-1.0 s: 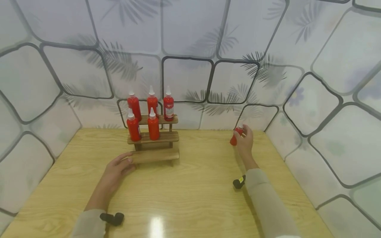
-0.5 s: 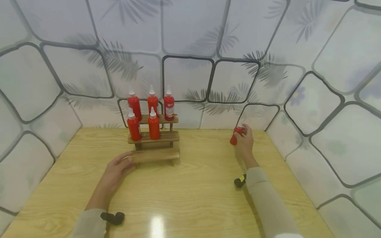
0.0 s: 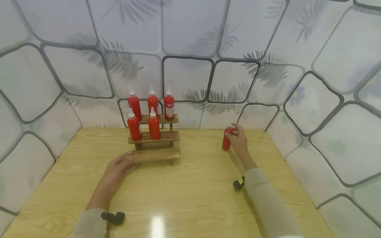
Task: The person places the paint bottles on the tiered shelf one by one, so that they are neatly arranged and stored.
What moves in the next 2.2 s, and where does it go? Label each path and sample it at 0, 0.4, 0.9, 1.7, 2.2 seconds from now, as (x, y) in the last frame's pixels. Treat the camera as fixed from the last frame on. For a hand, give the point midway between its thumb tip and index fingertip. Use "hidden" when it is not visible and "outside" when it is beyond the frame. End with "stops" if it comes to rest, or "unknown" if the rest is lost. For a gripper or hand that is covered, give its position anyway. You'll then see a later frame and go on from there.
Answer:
red paint bottle with white cap: (227, 139) (217, 135) (200, 131) (178, 127) (172, 125)
right hand: (228, 128) (217, 126) (201, 122) (179, 119) (172, 118)

